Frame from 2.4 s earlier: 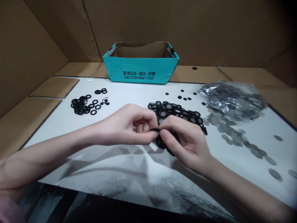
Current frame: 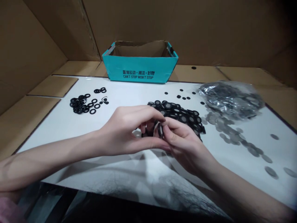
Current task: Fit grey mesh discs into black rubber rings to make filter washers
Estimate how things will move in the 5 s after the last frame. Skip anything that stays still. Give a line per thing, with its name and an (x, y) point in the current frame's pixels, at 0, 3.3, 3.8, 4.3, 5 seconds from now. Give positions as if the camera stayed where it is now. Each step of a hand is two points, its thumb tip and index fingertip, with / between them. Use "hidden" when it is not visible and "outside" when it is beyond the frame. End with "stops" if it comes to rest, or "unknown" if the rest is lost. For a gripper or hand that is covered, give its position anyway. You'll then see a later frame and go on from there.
black rubber ring: (94, 101) (102, 91) (155, 123) (161, 123) (164, 126)
grey mesh disc: hidden hidden (172, 128) (161, 127) (164, 127)
left hand: (170, 145)/(164, 129) (105, 92)/(102, 91) (156, 129)/(149, 125) (162, 134)/(160, 131) (165, 132)/(157, 132)

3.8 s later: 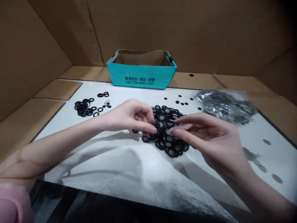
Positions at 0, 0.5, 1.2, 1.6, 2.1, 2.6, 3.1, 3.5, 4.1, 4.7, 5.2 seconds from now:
black rubber ring: (155, 127) (161, 127) (163, 130) (164, 129) (160, 136) (161, 128) (158, 133) (160, 135) (165, 131) (161, 133) (164, 128)
grey mesh disc: (170, 131) (160, 131) (163, 131) (164, 130) (161, 137) (161, 129) (158, 134) (160, 137) (165, 131) (161, 133) (164, 128)
left hand: (156, 132)/(150, 128) (162, 137)/(159, 134) (165, 136)/(157, 135) (166, 133)/(156, 136) (162, 143)/(151, 142) (166, 134)/(161, 135) (160, 140)/(155, 140) (163, 146)/(156, 143) (168, 136)/(160, 137) (163, 140)/(155, 140) (166, 134)/(162, 134)
right hand: (173, 129)/(176, 123) (161, 128)/(166, 127) (164, 130)/(167, 144) (165, 129)/(168, 145) (163, 133)/(167, 148) (165, 130)/(167, 142) (161, 135)/(165, 146) (165, 134)/(166, 146) (168, 131)/(168, 144) (165, 132)/(169, 146) (168, 130)/(167, 142)

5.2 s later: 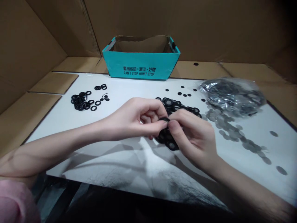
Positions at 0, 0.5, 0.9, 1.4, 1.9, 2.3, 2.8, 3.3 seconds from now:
black rubber ring: (165, 120) (162, 126) (167, 124) (164, 129) (160, 125) (167, 123) (162, 126) (161, 129)
grey mesh disc: (165, 121) (162, 126) (167, 124) (164, 129) (160, 125) (167, 123) (162, 126) hidden
left hand: (167, 126)/(163, 127) (161, 130)/(157, 131) (169, 136)/(166, 123) (169, 141)/(162, 129) (160, 130)/(158, 132) (169, 135)/(168, 122) (166, 134)/(159, 128) (160, 125)/(156, 129)
right hand: (169, 123)/(168, 135) (169, 123)/(169, 135) (170, 119)/(170, 133) (164, 124)/(164, 138) (166, 127)/(164, 137) (169, 121)/(168, 133) (166, 122)/(161, 129) (156, 134)/(157, 128)

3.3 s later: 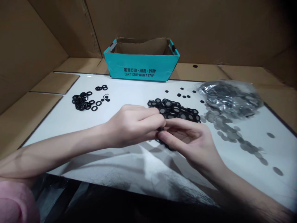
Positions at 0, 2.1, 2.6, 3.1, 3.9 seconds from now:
black rubber ring: (98, 103) (98, 103) (96, 101) (120, 95) (158, 122)
grey mesh disc: (264, 161) (264, 161) (236, 141) (215, 127) (163, 125)
left hand: (160, 125)/(156, 129) (108, 100)/(105, 97) (103, 107)/(98, 102) (122, 101)/(121, 97) (162, 132)/(157, 127)

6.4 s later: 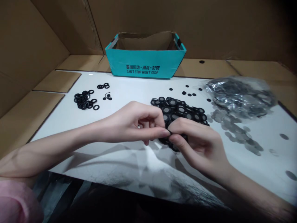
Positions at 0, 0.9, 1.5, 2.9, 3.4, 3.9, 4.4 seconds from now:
black rubber ring: (168, 133) (165, 131) (162, 136) (161, 134) (169, 134) (172, 135) (171, 133)
grey mesh disc: (168, 133) (165, 131) (163, 136) (161, 134) (169, 134) (172, 135) (171, 133)
left hand: (169, 136)/(159, 136) (171, 140)/(161, 134) (164, 146)/(155, 143) (160, 142)/(154, 141) (171, 144)/(165, 130) (175, 148)/(169, 138) (172, 145)/(167, 138)
right hand: (168, 133)/(172, 145) (167, 131)/(169, 141) (166, 134)/(168, 147) (165, 136)/(167, 147) (171, 126)/(171, 142) (172, 130)/(170, 148) (171, 130)/(163, 141)

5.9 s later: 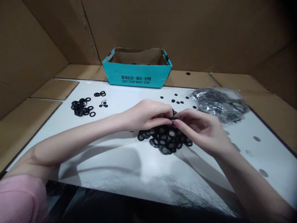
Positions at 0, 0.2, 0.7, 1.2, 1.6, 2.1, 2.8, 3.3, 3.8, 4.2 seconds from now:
black rubber ring: (97, 94) (97, 94) (97, 94) (94, 94) (92, 94) (92, 90) (102, 97) (123, 130) (122, 144) (123, 144)
grey mesh disc: hidden hidden hidden hidden hidden (208, 127) (210, 127) (219, 127) (222, 119) (215, 120)
left hand: (172, 122)/(166, 124) (167, 126)/(162, 124) (98, 93)/(96, 91) (98, 96)/(96, 94) (97, 93)/(96, 92) (99, 93)/(99, 93) (108, 98)/(108, 98) (131, 132)/(132, 129) (125, 149)/(127, 147) (120, 150)/(123, 146)
right hand: (173, 121)/(174, 123) (172, 121)/(171, 123) (193, 118)/(183, 112) unknown

